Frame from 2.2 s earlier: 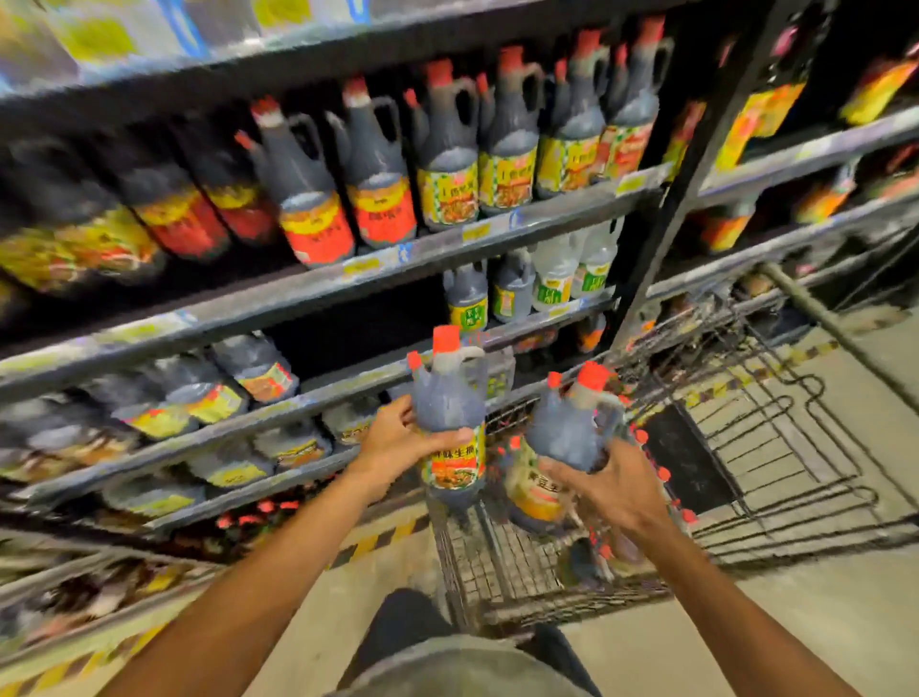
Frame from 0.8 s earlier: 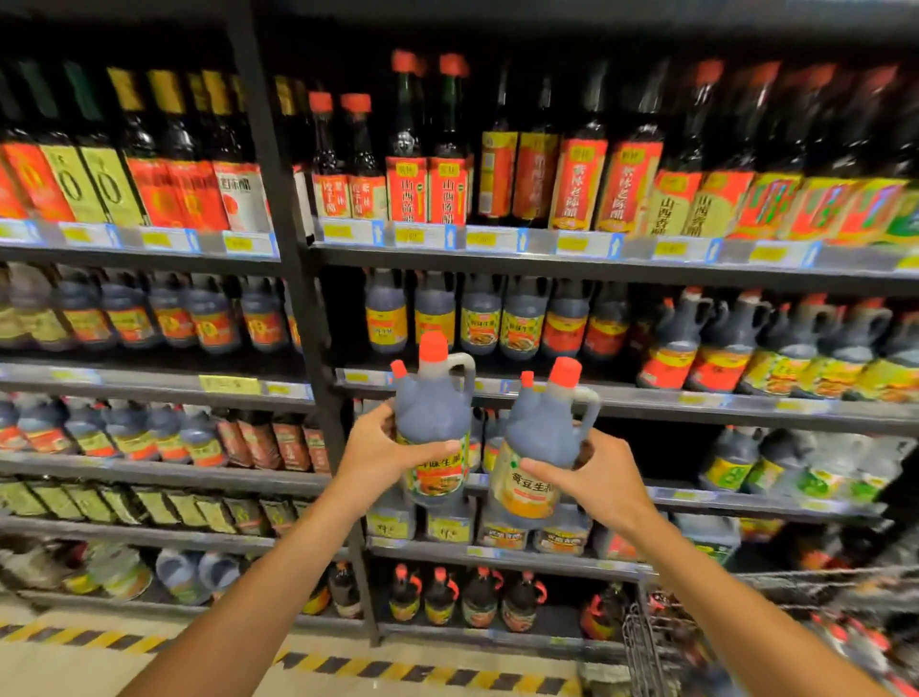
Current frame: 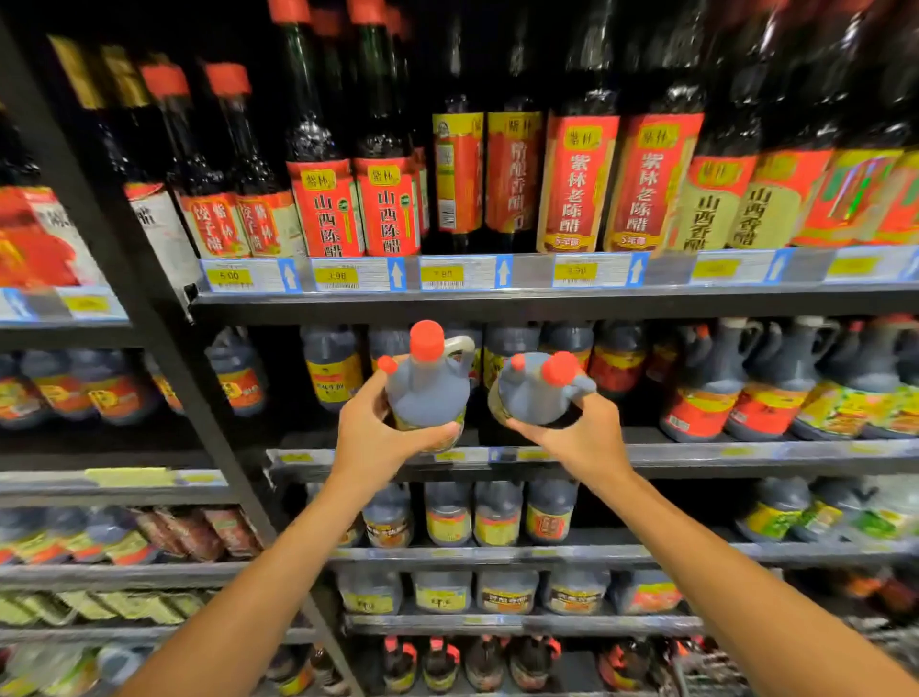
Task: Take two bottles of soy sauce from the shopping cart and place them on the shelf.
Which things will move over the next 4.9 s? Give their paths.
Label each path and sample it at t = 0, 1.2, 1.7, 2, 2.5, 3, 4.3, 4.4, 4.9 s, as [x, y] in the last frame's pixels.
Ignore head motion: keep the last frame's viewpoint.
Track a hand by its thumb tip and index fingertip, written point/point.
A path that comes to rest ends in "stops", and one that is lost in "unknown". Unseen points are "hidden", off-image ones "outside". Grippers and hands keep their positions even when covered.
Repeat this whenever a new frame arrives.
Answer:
soy sauce jug with yellow-green label: [428, 385] [404, 407] [427, 406] [438, 399] [439, 399] [442, 394] [466, 370] stops
soy sauce jug with white, green and orange label: [534, 391] [517, 385] [517, 375] stops
left hand: [455, 425]/[418, 365] [429, 438]/[395, 380] [455, 434]/[423, 369] [465, 424]/[430, 354] [464, 424]/[434, 397] [458, 405]/[428, 369] [412, 477]/[416, 419] [422, 521]/[438, 461] outside
right hand: [514, 420]/[543, 384] [507, 425]/[538, 414] [486, 396]/[483, 344] [488, 378]/[483, 356] [480, 368]/[490, 374] [570, 377]/[573, 367] [565, 500]/[574, 447] [563, 554]/[571, 493] outside

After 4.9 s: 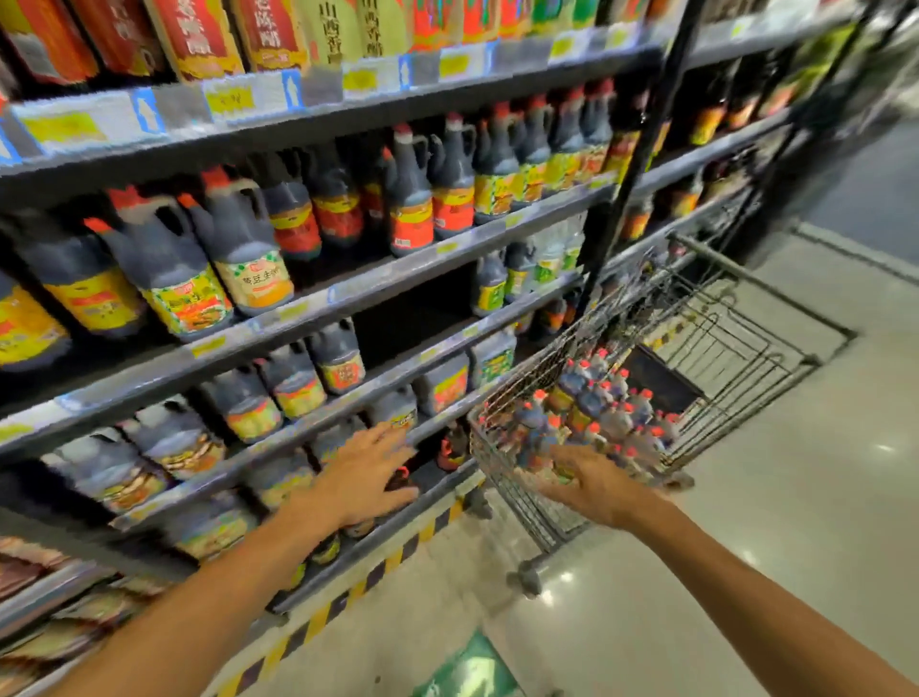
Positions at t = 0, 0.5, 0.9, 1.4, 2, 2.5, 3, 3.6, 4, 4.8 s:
soy sauce jug with red label: hidden [544, 443] [544, 443] [544, 443] [542, 438] [538, 425] [531, 432] [512, 436] [515, 433] [502, 337]
soy sauce jug with red label: hidden [528, 417] [528, 417] [528, 417] [528, 417] [528, 417] [528, 417] [530, 418] [538, 413] [594, 308]
left hand: [426, 487]/[414, 447] [602, 482]/[571, 451] [570, 439]/[545, 427] [543, 437]/[530, 423] [543, 462]/[525, 443] [558, 426]/[530, 414] [556, 430]/[523, 424] [538, 424]/[508, 428] [543, 424]/[513, 422] [543, 338]/[504, 322]
right hand: [542, 486]/[542, 457] [698, 492]/[692, 465] [646, 442]/[643, 432] [593, 414]/[582, 404] [555, 426]/[543, 423] [539, 395]/[535, 394] [550, 403]/[540, 397] [543, 434]/[527, 411] [545, 427]/[533, 404] [599, 331]/[603, 309]

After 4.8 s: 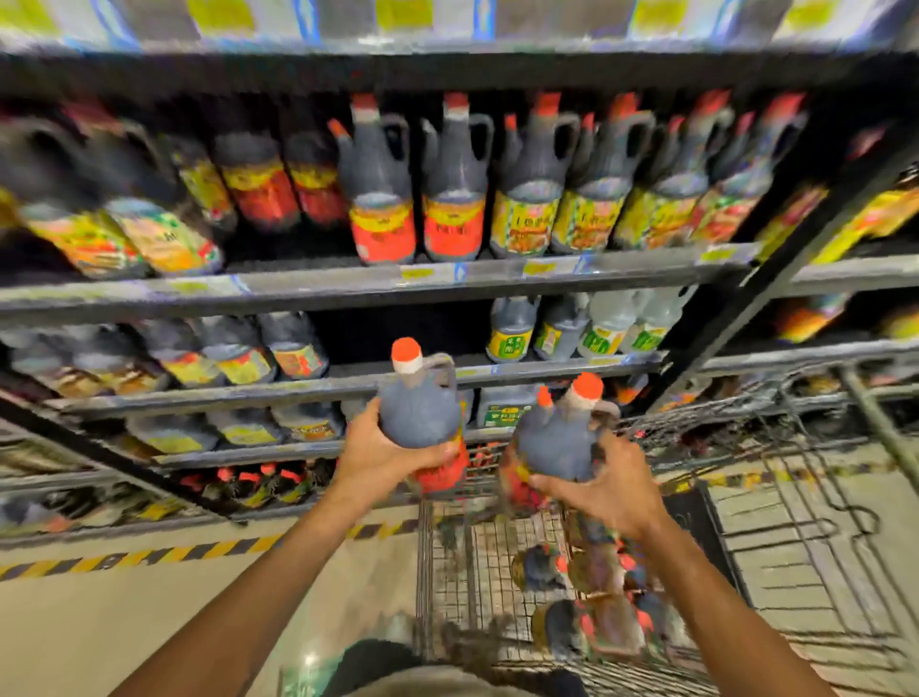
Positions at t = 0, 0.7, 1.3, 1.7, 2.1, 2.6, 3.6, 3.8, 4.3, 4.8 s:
soy sauce jug with red label: [422, 417] [305, 308] [98, 245] [43, 250] [2, 257] [15, 270] [137, 266] [162, 263] [196, 240] [251, 207]
soy sauce jug with red label: [553, 446] [457, 324] [272, 245] [208, 199] [220, 202] [221, 200] [186, 180] stops
left hand: [448, 453]/[416, 404] [338, 346]/[290, 277] [111, 281]/[85, 213] [36, 287]/[32, 219] [22, 300]/outside [24, 307]/[8, 245] [157, 302]/[131, 242] [196, 301]/[192, 239] [228, 288]/[199, 199] [295, 250]/[248, 163]
right hand: [536, 484]/[568, 453] [440, 375]/[468, 302] [245, 287]/[284, 240] [175, 238]/[218, 183] [187, 238]/[242, 220] [201, 251]/[254, 231] [115, 216]/[99, 148] [102, 223]/[124, 178] [150, 209]/[155, 190] [241, 207]/[216, 160]

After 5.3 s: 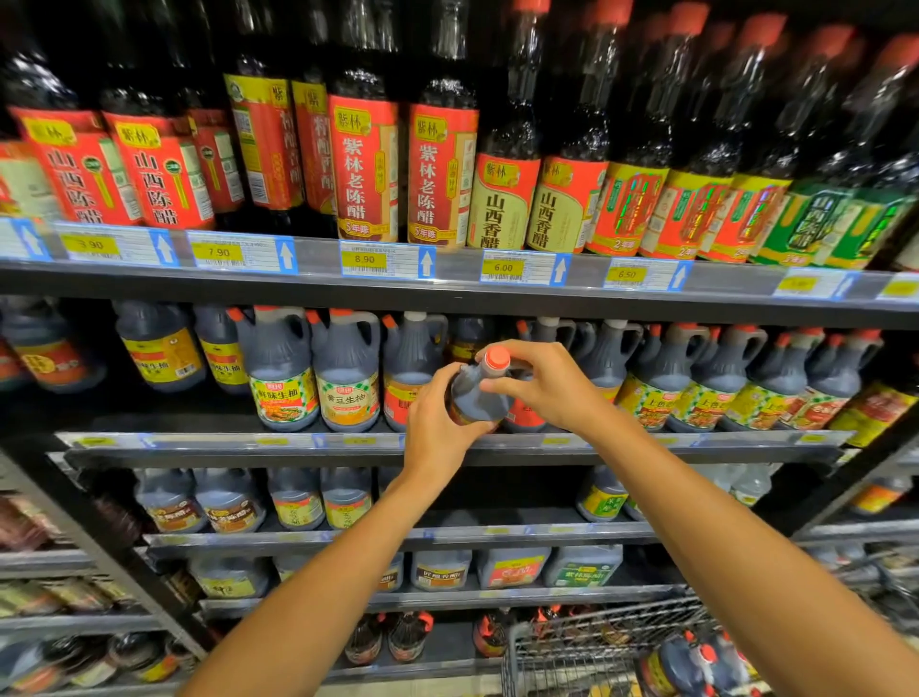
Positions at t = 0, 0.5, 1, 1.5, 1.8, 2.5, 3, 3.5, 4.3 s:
soy sauce jug with red label: [480, 388] [478, 383] [473, 369] [484, 372] [482, 377] [482, 370] [482, 370] [482, 370] hidden
left hand: [499, 417]/[469, 367] [488, 413]/[453, 363] [486, 446]/[488, 387] [468, 384]/[467, 343] [495, 327]/[479, 315] [484, 382]/[479, 341] [468, 435]/[476, 385] [546, 650]/[540, 616] outside
right hand: [484, 386]/[482, 359] [474, 361]/[500, 357] [473, 343]/[482, 327] [496, 422]/[502, 384] [476, 432]/[504, 395] [458, 433]/[497, 394] [480, 441]/[502, 396] [636, 683]/[652, 648] outside

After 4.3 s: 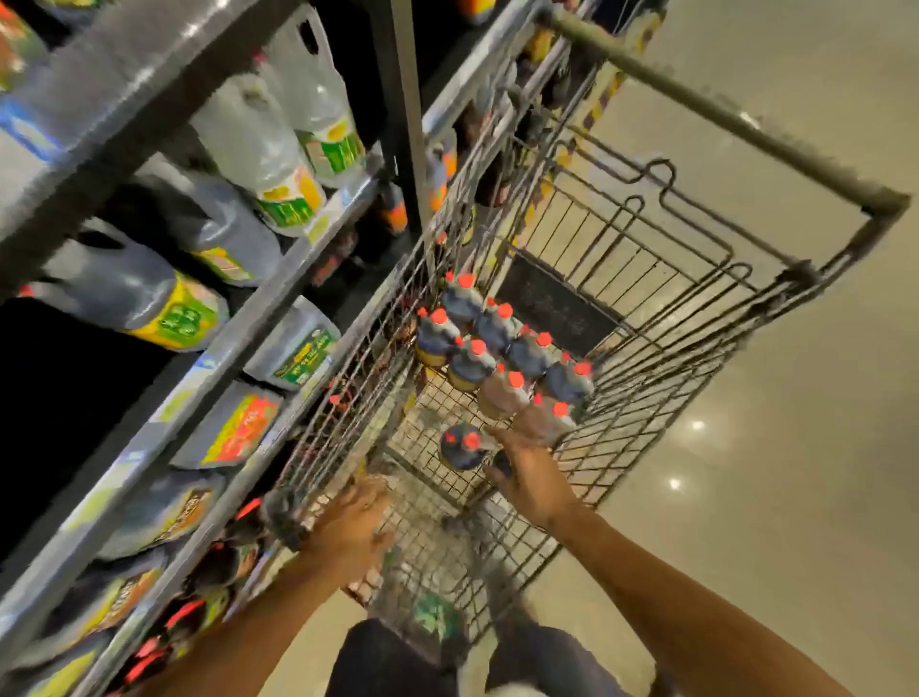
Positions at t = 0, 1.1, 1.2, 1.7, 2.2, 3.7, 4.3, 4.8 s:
soy sauce jug with yellow label: [462, 446] [447, 465] [439, 472] [429, 457] [432, 453] [378, 435] outside hidden
soy sauce jug with yellow label: [504, 464] [504, 464] [504, 464] [504, 464] [521, 471] [475, 451] [229, 674] hidden
left hand: [394, 523]/[390, 485] [434, 489]/[436, 433] [435, 497]/[441, 449] [440, 481]/[431, 443] [441, 478]/[431, 438] [401, 465]/[353, 423] outside unknown
right hand: [498, 475]/[495, 438] [441, 439]/[450, 442] [436, 435]/[447, 442] [475, 461]/[482, 454] [488, 471]/[540, 469] [451, 492]/[482, 445] outside/[251, 662] unknown

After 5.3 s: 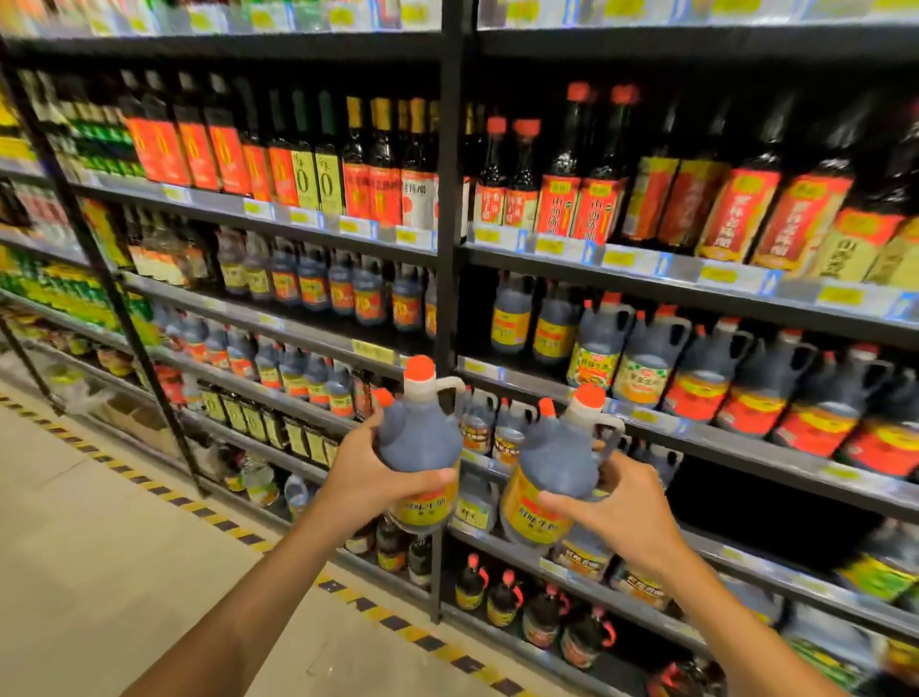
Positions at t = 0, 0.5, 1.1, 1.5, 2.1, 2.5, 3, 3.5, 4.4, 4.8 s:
soy sauce jug with yellow label: [419, 446] [463, 360] [429, 334] [416, 331] [407, 324] [405, 330] [410, 328] [468, 331] [530, 320] [536, 324]
soy sauce jug with yellow label: [557, 467] [552, 368] [507, 323] [502, 323] [502, 323] [498, 324] [495, 317] stops
left hand: [448, 478]/[420, 417] [479, 385]/[464, 345] [438, 357]/[435, 319] [423, 353]/[423, 321] [418, 346]/[416, 313] [415, 355]/[409, 322] [418, 352]/[416, 322] [478, 364]/[483, 337] [546, 348]/[533, 309] [549, 345]/[526, 314]
right hand: [542, 504]/[565, 457] [537, 393]/[559, 363] [489, 341]/[518, 318] [486, 339]/[512, 336] [486, 344]/[513, 355] [486, 344]/[505, 355] [489, 349]/[517, 337] [463, 305]/[475, 281] [533, 309]/[536, 293] [535, 304]/[540, 297]

